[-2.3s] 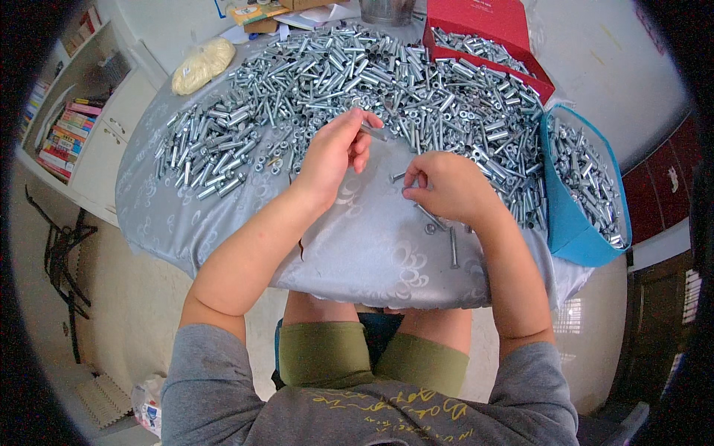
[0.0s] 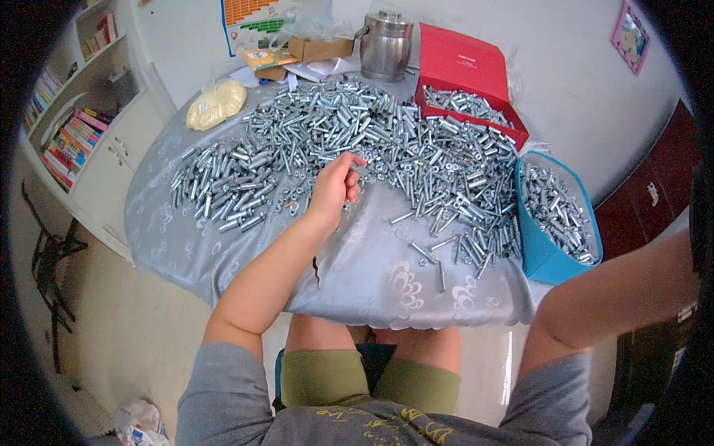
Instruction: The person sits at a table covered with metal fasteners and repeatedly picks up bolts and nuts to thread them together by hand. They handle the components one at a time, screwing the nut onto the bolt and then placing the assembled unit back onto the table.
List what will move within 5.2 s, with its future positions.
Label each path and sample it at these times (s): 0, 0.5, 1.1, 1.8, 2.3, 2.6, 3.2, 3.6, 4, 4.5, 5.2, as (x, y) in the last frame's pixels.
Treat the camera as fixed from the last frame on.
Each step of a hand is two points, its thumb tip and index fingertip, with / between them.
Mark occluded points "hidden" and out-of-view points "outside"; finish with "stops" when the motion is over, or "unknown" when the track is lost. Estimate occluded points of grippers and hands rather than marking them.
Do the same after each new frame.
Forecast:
steel expansion bolt with sleeve: (357, 167) (359, 180) (363, 181) (378, 184) stops
flat steel washer: (399, 233) (399, 233) (391, 236) (405, 187) (402, 192) (396, 193) (399, 194) (399, 192) (397, 192) (395, 190) (398, 184)
left hand: (348, 154)/(363, 166) (346, 161)/(361, 176) (350, 163)/(365, 179) (355, 166)/(372, 179) unknown

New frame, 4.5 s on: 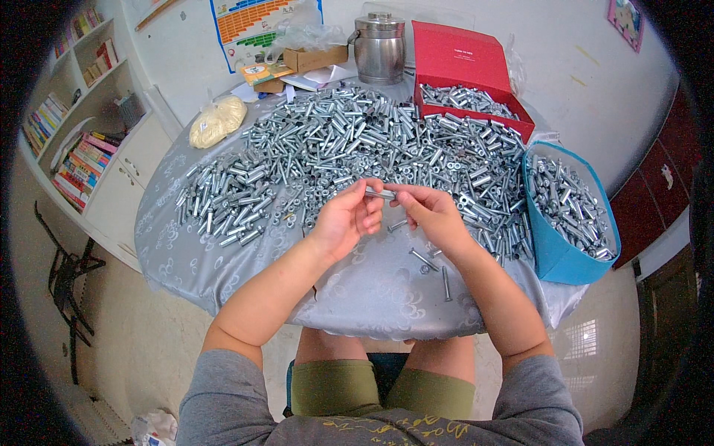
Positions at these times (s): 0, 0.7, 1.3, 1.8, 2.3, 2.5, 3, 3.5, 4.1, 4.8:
steel expansion bolt with sleeve: (380, 194) (380, 189) (382, 198) (373, 184) (370, 184) (370, 185) (367, 184) (366, 184) (366, 183) hidden
left hand: (361, 179)/(377, 191) (355, 173)/(374, 183) (364, 181)/(378, 194) (350, 173)/(368, 181) (348, 171)/(365, 179) (349, 173)/(366, 181) (346, 172)/(362, 179) stops
right hand: (399, 196)/(387, 189) (407, 186)/(391, 183) (400, 200)/(393, 208) (428, 185)/(429, 189) (453, 209)/(456, 207) (462, 217)/(467, 214) (468, 233)/(477, 226) (469, 225)/(476, 218) (457, 219)/(461, 210) (457, 225)/(465, 218)

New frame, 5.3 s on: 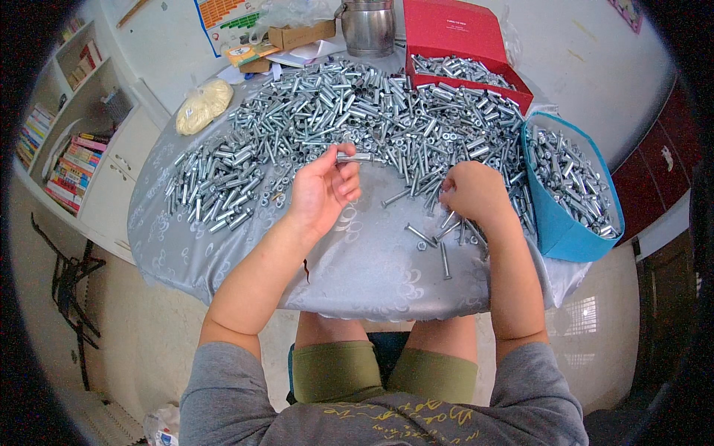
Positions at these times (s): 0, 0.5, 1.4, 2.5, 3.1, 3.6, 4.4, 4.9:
steel expansion bolt with sleeve: hidden hidden (360, 160) (371, 162) (375, 167) (369, 163) (359, 157) (358, 157)
small steel lock washer: hidden (439, 198) (432, 169) (400, 162) (395, 166) (393, 162) hidden hidden
right hand: (449, 200)/(452, 191) (446, 203)/(452, 196) (436, 177)/(438, 169) (404, 171)/(398, 157) (399, 170)/(394, 162) (402, 169)/(395, 158) (426, 153)/(429, 155) (432, 188)/(436, 179)

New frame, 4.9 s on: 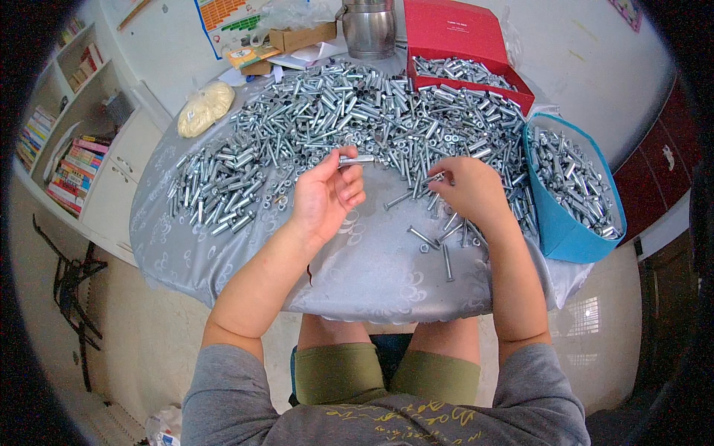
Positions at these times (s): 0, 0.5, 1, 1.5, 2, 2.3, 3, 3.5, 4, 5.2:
steel expansion bolt with sleeve: (359, 159) (358, 160) (359, 160) (358, 161) (359, 161) (358, 161) (357, 160) (358, 161) (366, 164) (377, 171)
steel hex nut: (424, 248) (424, 248) (424, 248) (424, 248) (424, 248) (424, 248) (424, 248) (423, 248) (404, 175) (402, 172)
right hand: (433, 190)/(437, 181) (435, 194)/(437, 185) (428, 205)/(426, 199) (456, 191)/(458, 189) (453, 200)/(462, 195) (448, 198)/(458, 194) (436, 205)/(443, 197) (431, 256)/(422, 241) (412, 188)/(410, 173) (413, 161)/(415, 149)

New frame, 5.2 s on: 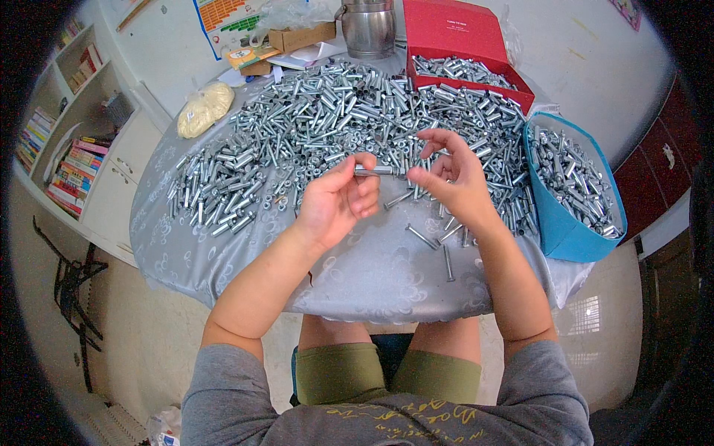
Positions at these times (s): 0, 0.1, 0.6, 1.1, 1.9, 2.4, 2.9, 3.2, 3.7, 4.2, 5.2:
steel expansion bolt with sleeve: (378, 171) (378, 170) (378, 174) (384, 180) (384, 183) (382, 178) (387, 183) (413, 147) hidden hidden hidden
steel hex nut: (404, 172) (403, 172) (400, 177) (404, 187) (403, 188) (403, 181) (406, 189) hidden hidden hidden hidden
left hand: (350, 154)/(367, 168) (349, 153)/(366, 167) (351, 155)/(368, 170) (354, 156)/(368, 176) (358, 159)/(372, 180) (355, 158)/(369, 176) (357, 162)/(379, 178) (358, 157)/(389, 174) (358, 160)/(381, 177) (357, 161)/(375, 174) (360, 165)/(372, 174)
right hand: (415, 161)/(417, 149) (408, 171)/(414, 152) (405, 176)/(417, 168) (409, 181)/(422, 177) (408, 184)/(421, 187) (411, 174)/(421, 177) (397, 201)/(398, 180) (435, 158)/(432, 156) (518, 117)/(490, 110) (426, 180)/(429, 177) (479, 151)/(475, 146)

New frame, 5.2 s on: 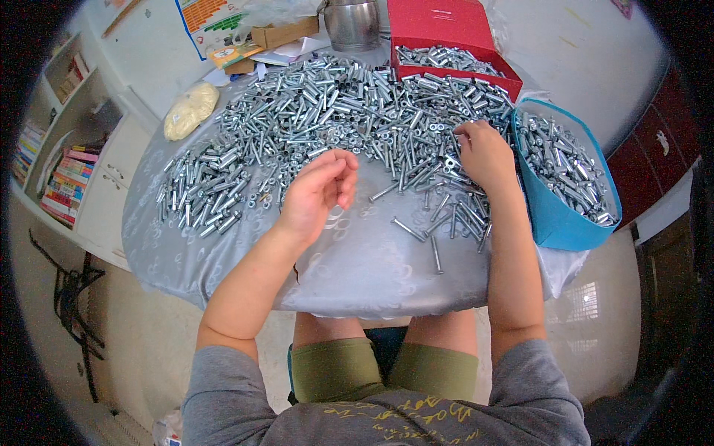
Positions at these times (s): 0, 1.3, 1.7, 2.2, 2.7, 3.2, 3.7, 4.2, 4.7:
bare steel bolt: (460, 136) (381, 199) (365, 172) (364, 171) (368, 168) (358, 159) (359, 166) (345, 155) (343, 152)
steel expansion sleeve: hidden hidden hidden (444, 149) (412, 138) (387, 160) (385, 164) (384, 156) (382, 162)
left hand: (339, 159)/(352, 168) (368, 178)/(375, 190) (352, 165)/(361, 170) (349, 164)/(358, 169) (351, 160)/(358, 164) (341, 152)/(350, 156) (345, 160)/(351, 162) (340, 152)/(354, 171) (334, 147)/(344, 150)
right hand: (465, 139)/(461, 135) (386, 203)/(382, 179) (452, 151)/(450, 143) (444, 158)/(451, 149) (410, 146)/(409, 138) (394, 170)/(394, 156) (394, 172)/(395, 159) (396, 164)/(395, 154) (389, 170)/(389, 160)

